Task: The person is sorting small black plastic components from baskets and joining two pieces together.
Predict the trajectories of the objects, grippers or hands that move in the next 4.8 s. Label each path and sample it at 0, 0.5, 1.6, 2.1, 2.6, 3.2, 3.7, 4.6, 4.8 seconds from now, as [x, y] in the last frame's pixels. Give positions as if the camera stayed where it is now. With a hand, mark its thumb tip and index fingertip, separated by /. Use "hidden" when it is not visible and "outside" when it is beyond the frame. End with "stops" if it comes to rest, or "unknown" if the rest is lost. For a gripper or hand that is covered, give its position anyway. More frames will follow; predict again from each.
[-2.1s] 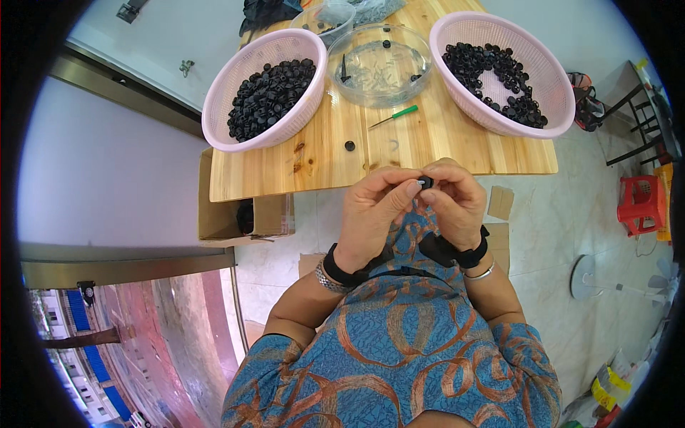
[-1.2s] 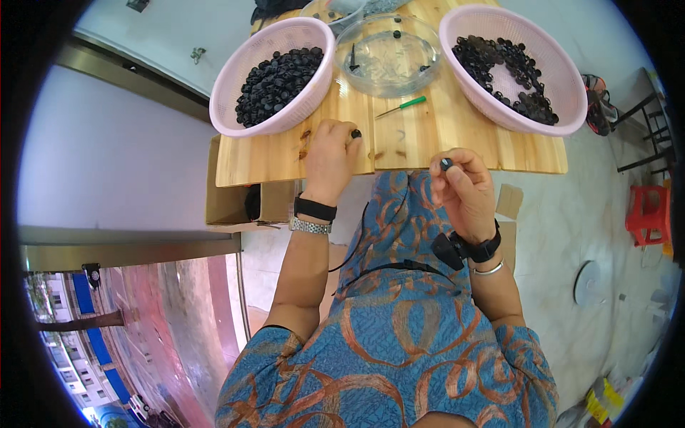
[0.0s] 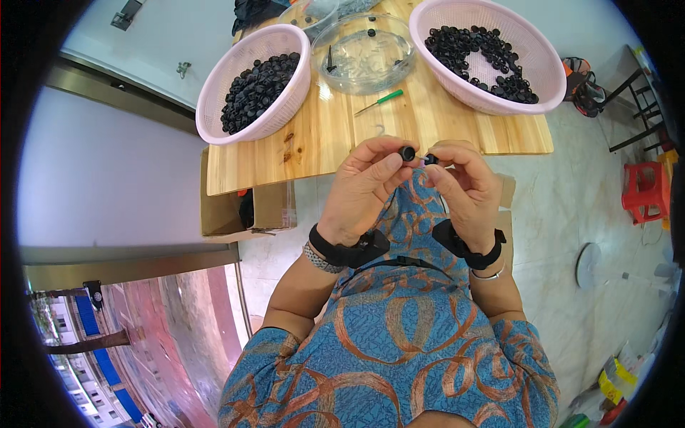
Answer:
black plastic insert with metal spring: [430, 159] [416, 161] [420, 162] [423, 166] [415, 164] [422, 161] [423, 164] [421, 180] [423, 183]
black plastic round cap: [408, 153] [401, 153] [417, 159] [420, 164] [411, 162] [409, 159] [419, 162] [425, 182] [424, 187]
left hand: [393, 159]/[400, 141] [385, 160]/[392, 141] [401, 169]/[403, 149] [403, 171]/[405, 151] [399, 171]/[400, 152] [391, 164]/[395, 149] [399, 167]/[401, 150] [403, 182]/[409, 167] [402, 184]/[410, 172]
right hand: [435, 170]/[436, 153] [419, 173]/[425, 156] [425, 175]/[434, 162] [427, 180]/[437, 167] [423, 177]/[430, 165] [425, 173]/[427, 157] [427, 176]/[434, 163] [431, 192]/[440, 177] [427, 202]/[436, 175]

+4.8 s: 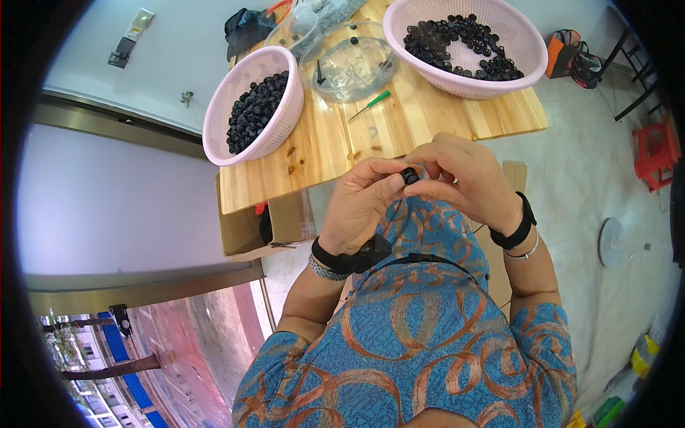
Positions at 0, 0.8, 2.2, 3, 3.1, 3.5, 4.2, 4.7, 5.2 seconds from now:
black plastic insert with metal spring: [413, 175] [414, 171] [407, 169] [397, 171] [400, 172] [392, 184] [342, 161] [338, 158] [328, 158]
black plastic round cap: [408, 177] [411, 172] [404, 170] [394, 172] [398, 172] [390, 185] [342, 162] [338, 160] [327, 158]
green-handled awl: [372, 103] [372, 103] [372, 103] [372, 103] [372, 103] [372, 103] [372, 103] [371, 106] [377, 125]
left hand: [394, 179]/[401, 167] [398, 173]/[407, 164] [391, 171]/[405, 158] [377, 169]/[401, 185] [375, 168]/[399, 185] [378, 178]/[401, 194] [329, 165]/[352, 161] [341, 168]/[342, 152] [315, 163]/[341, 154]
right hand: [419, 192]/[424, 165] [417, 184]/[422, 166] [409, 181]/[402, 161] [402, 185]/[388, 164] [402, 183]/[389, 162] [394, 195]/[385, 176] [385, 116]/[381, 106] [383, 106]/[379, 100] [388, 129]/[380, 123]

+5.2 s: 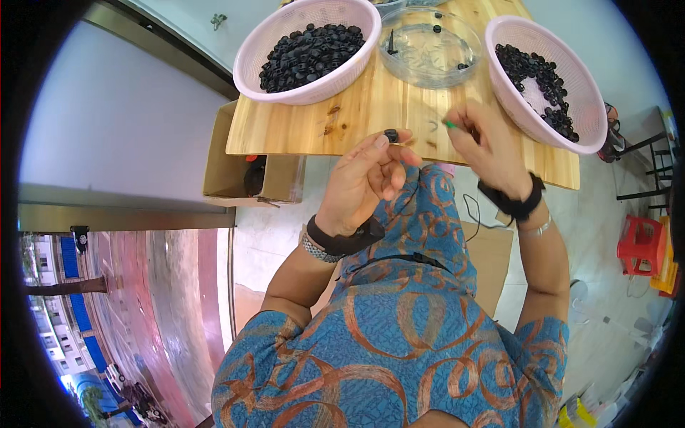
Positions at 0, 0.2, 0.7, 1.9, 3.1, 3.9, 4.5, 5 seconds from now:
black plastic insert with metal spring: [392, 136] [399, 140] [408, 152] [414, 150] [476, 166] [469, 172] [469, 170] [475, 159]
black plastic round cap: [391, 136] [398, 140] [407, 152] [413, 149] [442, 163] [457, 168] [459, 170] [451, 160]
green-handled awl: [448, 124] [439, 152] [440, 163] [464, 105] [472, 109] stops
left hand: [377, 136]/[405, 138] [383, 139]/[414, 140] [390, 143]/[423, 165] [404, 150]/[426, 156] [440, 178]/[450, 151] [455, 183]/[459, 154] [453, 179]/[467, 158] [446, 170]/[449, 148]
right hand: [458, 133]/[452, 123] [461, 170]/[445, 143] [464, 185]/[449, 159] [475, 116]/[469, 103] [484, 173]/[474, 151] [475, 184]/[476, 163] [473, 181]/[476, 161] [482, 167]/[478, 150]

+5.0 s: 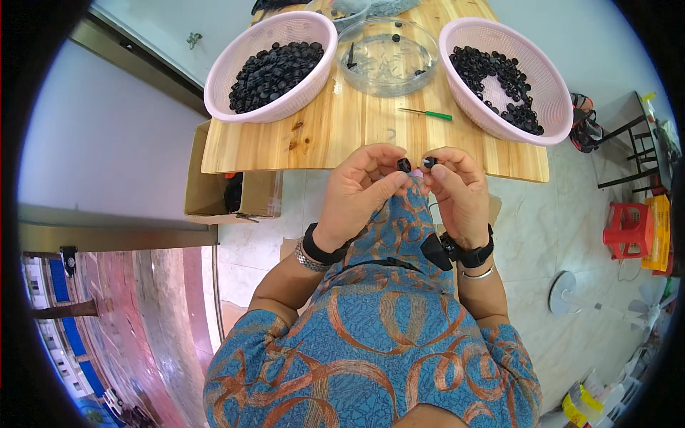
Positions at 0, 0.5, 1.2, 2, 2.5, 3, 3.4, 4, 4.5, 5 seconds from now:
black plastic insert with metal spring: [429, 162] [437, 161] [448, 166] [423, 165] [412, 158] [416, 160] [417, 164] [419, 176] [421, 193] [414, 187]
black plastic round cap: [404, 165] [413, 167] [407, 163] [399, 154] [399, 152] [406, 158] [411, 162] [414, 176] [417, 193] [409, 188]
left hand: [399, 175]/[401, 153] [409, 181]/[411, 157] [404, 177]/[406, 154] [389, 163]/[402, 142] [389, 159]/[398, 137] [397, 168]/[404, 143] [403, 175]/[411, 151] [403, 183]/[414, 163] [407, 198]/[417, 185] [395, 187]/[408, 175]
right hand: [436, 169]/[432, 152] [444, 167]/[434, 152] [457, 172]/[448, 159] [424, 172]/[430, 154] [414, 171]/[425, 153] [421, 175]/[429, 158] [426, 180]/[434, 165] [426, 188]/[434, 171] [420, 210]/[429, 188] [418, 200]/[419, 183]

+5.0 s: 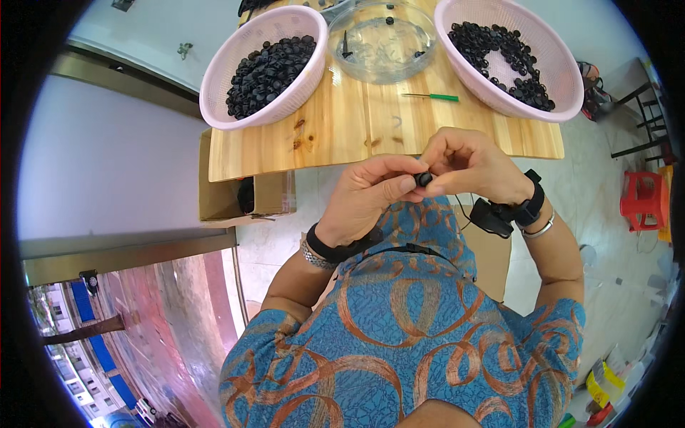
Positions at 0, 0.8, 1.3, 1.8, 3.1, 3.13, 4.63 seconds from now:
small black plastic button: hidden hidden hidden hidden [368, 151] [369, 149] [340, 112]
left hand: [406, 180]/[418, 166] [256, 9]/[263, 2] [321, 10]/[327, 10] [327, 11]/[324, 10] [358, 155]/[376, 145] [359, 154]/[377, 144] [333, 120]/[342, 97]
right hand: [431, 192]/[431, 174] [443, 168]/[441, 153] [452, 171]/[452, 156] [447, 161]/[448, 145] [392, 60]/[389, 56] [392, 59]/[388, 56] [359, 62]/[354, 61]

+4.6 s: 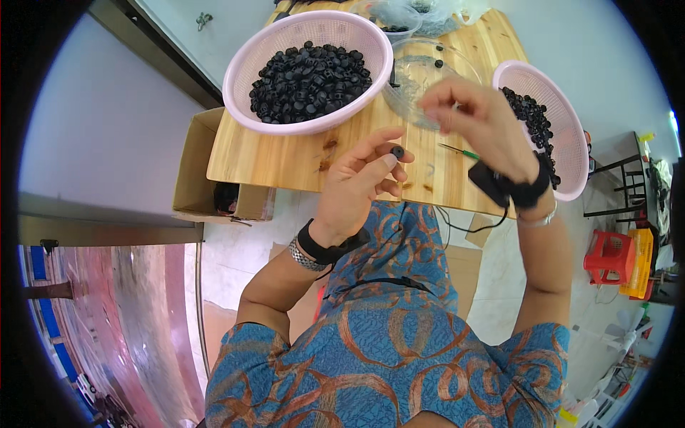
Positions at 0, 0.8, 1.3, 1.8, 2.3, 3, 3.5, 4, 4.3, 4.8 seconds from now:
small black plastic button: [397, 152] [433, 176] [432, 170] [447, 197] [443, 191] [437, 182] [483, 182] [500, 215] [496, 215] [495, 221]
tiny metal spring: hidden hidden [432, 168] [449, 194] [445, 190] [438, 178] [486, 179] [500, 211] [498, 212] [494, 217]
black plastic ring: hidden hidden hidden hidden [518, 124] [514, 133] [494, 201] [498, 231] [490, 226] [492, 227]
left hand: [390, 159]/[402, 137] [426, 183]/[432, 165] [425, 175]/[433, 161] [439, 198]/[446, 190] [438, 194]/[445, 187] [430, 186]/[437, 174] [475, 190]/[483, 172] [487, 214]/[499, 199] [484, 214]/[495, 196] [481, 227]/[485, 214]
right hand: [435, 111]/[427, 106] [455, 179]/[454, 168] [541, 156]/[542, 151] [537, 139]/[539, 135] [526, 136]/[529, 130] [521, 150]/[524, 138] [494, 212]/[508, 197] [507, 230]/[515, 211] [496, 228]/[504, 214] [492, 235]/[498, 211]

